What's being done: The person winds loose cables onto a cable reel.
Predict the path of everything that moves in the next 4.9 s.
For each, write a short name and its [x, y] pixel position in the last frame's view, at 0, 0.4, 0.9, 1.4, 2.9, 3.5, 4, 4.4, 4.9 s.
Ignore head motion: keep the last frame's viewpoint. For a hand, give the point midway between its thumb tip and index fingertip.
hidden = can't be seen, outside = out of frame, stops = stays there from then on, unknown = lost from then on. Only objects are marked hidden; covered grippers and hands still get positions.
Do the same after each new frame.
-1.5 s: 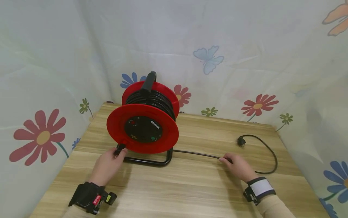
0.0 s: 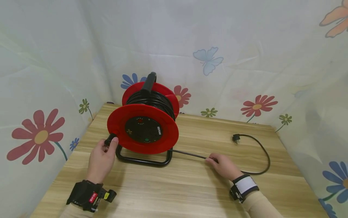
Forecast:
black power cable with plug: [217, 161] [213, 160] [208, 159] [203, 159] [186, 156] [196, 159] [221, 163] [237, 164] [239, 160]
left hand: [120, 143] [117, 139] [118, 133] [120, 127] [142, 121] [146, 121] stops
right hand: [209, 160] [205, 159] [200, 158] [195, 158] [178, 155] [189, 159] [213, 162] [231, 164] [244, 162]

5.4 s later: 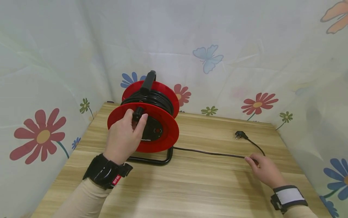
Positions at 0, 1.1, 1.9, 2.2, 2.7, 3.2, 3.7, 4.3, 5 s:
black power cable with plug: [240, 157] [236, 159] [229, 160] [226, 159] [223, 158] [220, 158] [218, 158] [217, 158] [213, 158]
right hand: [246, 158] [240, 160] [233, 162] [230, 161] [228, 161] [223, 160] [220, 160] [217, 160] [211, 159]

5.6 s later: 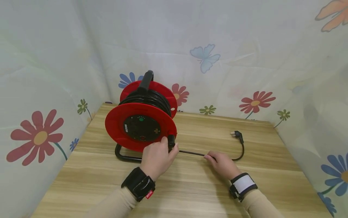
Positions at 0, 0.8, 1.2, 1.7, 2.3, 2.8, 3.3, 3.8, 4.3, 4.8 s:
black power cable with plug: [210, 156] [206, 156] [203, 157] [203, 157] [210, 153] [218, 151] [221, 150] [220, 151] [218, 151] [217, 151]
left hand: [174, 147] [172, 152] [170, 153] [171, 154] [171, 154] [171, 153] [170, 154] [169, 155] [166, 157] [164, 159]
right hand: [207, 157] [200, 156] [197, 156] [197, 156] [216, 156] [237, 157] [244, 154] [244, 155] [240, 154] [238, 154]

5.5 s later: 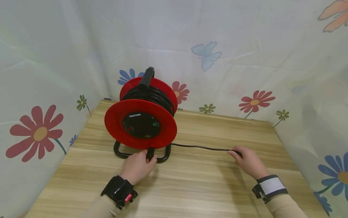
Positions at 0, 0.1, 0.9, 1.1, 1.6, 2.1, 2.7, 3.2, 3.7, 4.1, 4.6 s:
black power cable with plug: [213, 149] [213, 149] [211, 149] [210, 149] [212, 145] [211, 147] [207, 147] [204, 148] [201, 148] [198, 147] [196, 147]
left hand: [156, 158] [154, 159] [149, 159] [148, 159] [146, 159] [145, 158] [136, 155] [133, 153] [127, 149] [122, 145] [120, 142]
right hand: [230, 152] [229, 152] [225, 151] [226, 152] [231, 150] [230, 152] [221, 153] [216, 153] [211, 152] [206, 152] [203, 151]

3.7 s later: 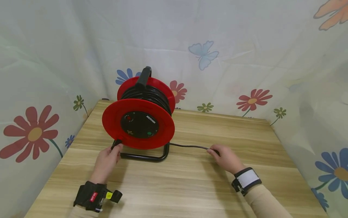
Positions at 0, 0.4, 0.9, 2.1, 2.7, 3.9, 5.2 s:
black power cable with plug: [199, 147] [196, 146] [194, 146] [190, 148] [190, 150] [189, 153] [179, 154]
left hand: [125, 149] [120, 145] [117, 142] [114, 135] [114, 133] [114, 128] [125, 114]
right hand: [209, 151] [204, 151] [201, 150] [195, 152] [194, 153] [194, 154] [182, 154]

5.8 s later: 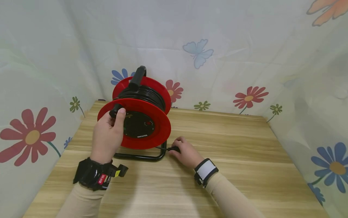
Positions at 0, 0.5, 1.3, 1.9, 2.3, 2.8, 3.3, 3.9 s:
black power cable with plug: [171, 149] [169, 148] [164, 147] [164, 145] [164, 144] hidden hidden hidden
left hand: [126, 117] [131, 117] [142, 118] [143, 118] [145, 119] [146, 119] [147, 119] [161, 124]
right hand: [173, 149] [170, 148] [164, 146] [164, 142] [166, 146] stops

